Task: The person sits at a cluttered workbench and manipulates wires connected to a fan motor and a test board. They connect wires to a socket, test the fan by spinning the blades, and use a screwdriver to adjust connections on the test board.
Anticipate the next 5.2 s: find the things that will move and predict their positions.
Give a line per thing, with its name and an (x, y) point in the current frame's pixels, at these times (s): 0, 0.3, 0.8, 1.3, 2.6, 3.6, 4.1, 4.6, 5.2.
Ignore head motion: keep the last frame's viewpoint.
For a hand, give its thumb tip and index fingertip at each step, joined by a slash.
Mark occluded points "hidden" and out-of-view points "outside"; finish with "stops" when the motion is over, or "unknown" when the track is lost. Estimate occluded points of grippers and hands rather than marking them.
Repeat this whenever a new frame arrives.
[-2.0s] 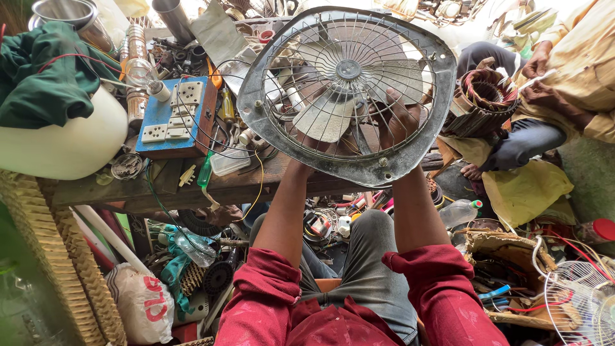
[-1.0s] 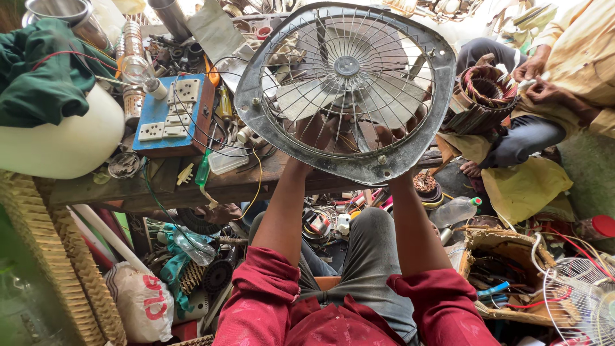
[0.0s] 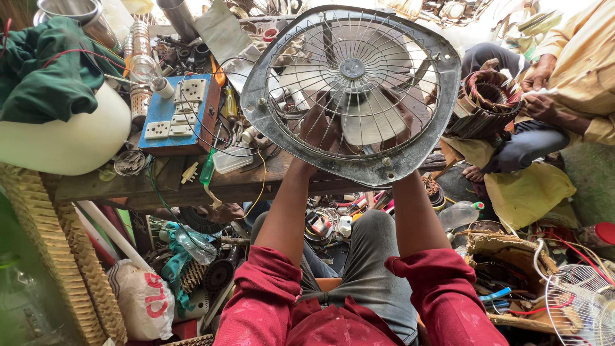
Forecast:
left hand: (339, 122)/(327, 94) (343, 122)/(332, 115) (341, 121)/(331, 96) (344, 125)/(340, 93) (340, 109)/(341, 89) (338, 105)/(333, 108) (341, 108)/(332, 112) stops
right hand: (375, 112)/(378, 99) (376, 112)/(377, 102) (371, 91)/(370, 82) (367, 91)/(367, 85) (368, 93)/(368, 81) (368, 106)/(370, 95) (366, 110)/(369, 99) stops

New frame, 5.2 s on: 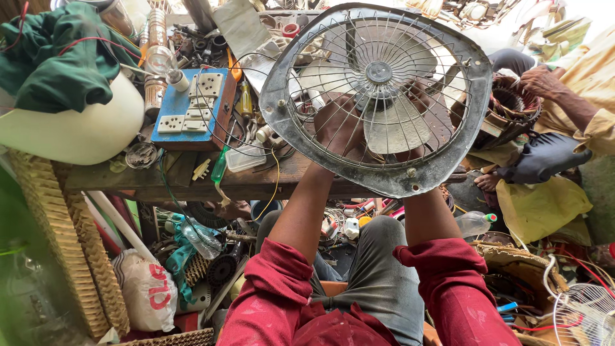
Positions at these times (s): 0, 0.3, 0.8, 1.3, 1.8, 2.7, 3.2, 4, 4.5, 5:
grey metal fan with wire grille: (377, 95) (376, 95) (378, 95) (377, 90) (379, 63) (393, 65) stops
black fan power cord: hidden hidden hidden hidden (412, 123) (424, 138) stops
left hand: (360, 111)/(352, 113) (367, 115)/(352, 115) (369, 111)/(355, 109) (366, 98)/(353, 96) (392, 85)/(355, 86) (377, 136)/(387, 125) (369, 143)/(366, 140) (361, 154)/(361, 148) (315, 131)/(317, 129) (329, 121)/(335, 118)
right hand: (382, 117)/(388, 106) (381, 114)/(388, 102) (385, 108)/(393, 95) (393, 101)/(404, 89) (404, 140)/(404, 128) (394, 153)/(399, 149) (401, 147)/(401, 149) (389, 156)/(395, 149) (384, 159)/(393, 160) (396, 156)/(397, 154)

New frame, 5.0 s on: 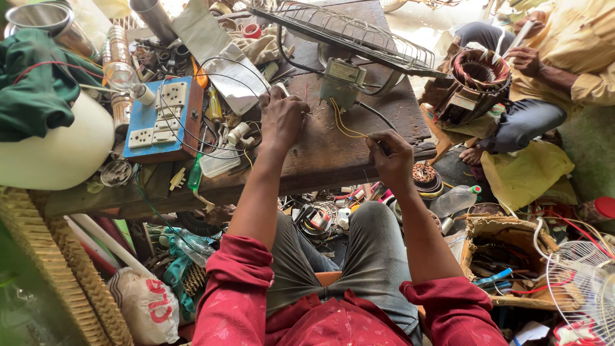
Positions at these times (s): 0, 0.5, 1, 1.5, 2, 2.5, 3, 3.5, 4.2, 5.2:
white cylindrical capacitor: (281, 91) (289, 100) (325, 123) hidden hidden hidden hidden (310, 156) (302, 142) hidden
left hand: (301, 115)/(307, 112) (282, 82)/(280, 80) (338, 108)/(323, 111) (341, 127)/(330, 126) (336, 131)/(329, 124) (334, 131)/(317, 129) (333, 131)/(316, 129) (305, 136)/(309, 129) (306, 124)/(305, 114) (318, 131)/(319, 122)
right hand: (368, 141)/(369, 139) (375, 136)/(374, 133) (349, 144)/(348, 138) (349, 139)/(349, 132) (346, 133)/(344, 139) (345, 136)/(346, 137) (343, 138)/(344, 135) (334, 130)/(337, 137) (353, 140)/(354, 135) (327, 126)/(323, 121)

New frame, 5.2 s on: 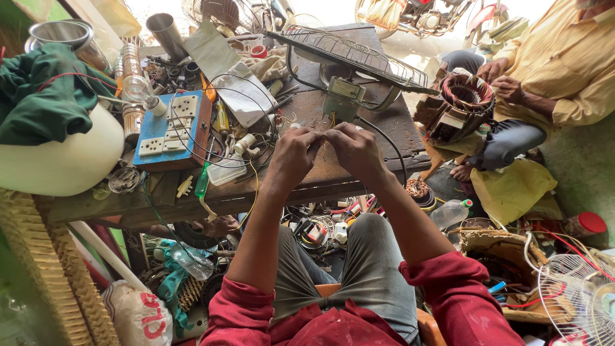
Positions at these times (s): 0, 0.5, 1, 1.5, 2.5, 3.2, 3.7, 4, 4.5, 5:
black fan power cord: (398, 152) (398, 152) (398, 152) (398, 152) (373, 127) (371, 126) (385, 140) (391, 163) (375, 185) (348, 181)
left hand: (322, 143)/(322, 135) (322, 142)/(323, 133) (326, 140)/(328, 133) (331, 145)/(332, 138) (303, 127)/(299, 122) (288, 133)/(297, 117) (268, 126)/(263, 105) (310, 197)/(310, 191) (294, 239)/(296, 231) (257, 193)/(255, 182)
right hand: (330, 138)/(327, 133) (330, 137)/(332, 141) (335, 136)/(336, 137) (339, 139)/(343, 139) (380, 114)/(386, 100) (376, 115)/(413, 91) (393, 143)/(415, 125) (378, 188)/(403, 180) (374, 184)/(376, 178) (269, 195)/(264, 180)

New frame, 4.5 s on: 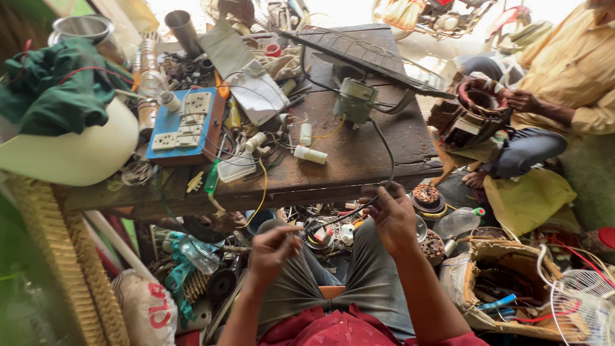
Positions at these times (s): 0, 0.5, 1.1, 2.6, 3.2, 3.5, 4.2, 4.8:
black fan power cord: (384, 189) (357, 184) (335, 174) (326, 129) (327, 128) stops
left hand: (300, 239)/(302, 231) (265, 192)/(263, 181) (232, 174)/(231, 163) (221, 128)/(189, 120) (190, 123)/(187, 118) (195, 123)/(189, 118) stops
right hand: (383, 188)/(385, 181) (276, 194)/(273, 179) (250, 170)/(245, 157) (220, 96)/(217, 92) (219, 100)/(216, 96) (222, 98)/(217, 96) (222, 94)/(222, 102) (221, 104)/(221, 107)

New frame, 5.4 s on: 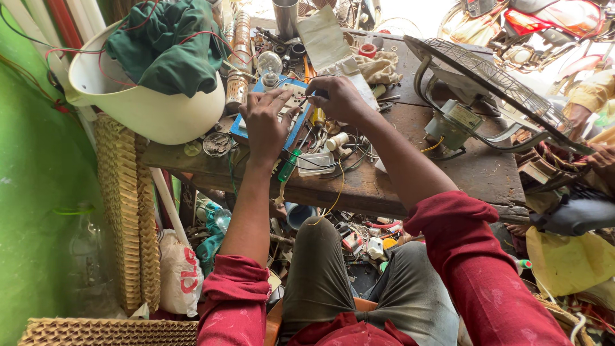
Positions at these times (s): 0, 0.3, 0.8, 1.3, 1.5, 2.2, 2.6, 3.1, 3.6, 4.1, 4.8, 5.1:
black fan power cord: (322, 94) (326, 88) (330, 93) (342, 110) (339, 108) (334, 98) (332, 100) (331, 102) (398, 156) (399, 157) (411, 160) (404, 141)
left hand: (298, 111)/(289, 90) (286, 100)/(281, 82) (306, 96)/(302, 83) (307, 103)/(303, 100) (304, 104)/(301, 98) (302, 106)/(303, 103) (304, 110)/(302, 98) (305, 110)/(303, 98) (298, 103)/(300, 102) (293, 102)/(298, 108) (301, 98)/(302, 93) (277, 93)/(270, 76)
right hand: (311, 98)/(310, 92) (318, 74)/(316, 75) (318, 96)/(315, 89) (327, 86)/(328, 85) (326, 87)/(329, 87) (325, 87)/(331, 86) (322, 94)/(327, 90) (322, 93)/(327, 91) (317, 94)/(325, 93) (317, 99)/(322, 97) (315, 105)/(319, 97) (312, 95)/(315, 77)

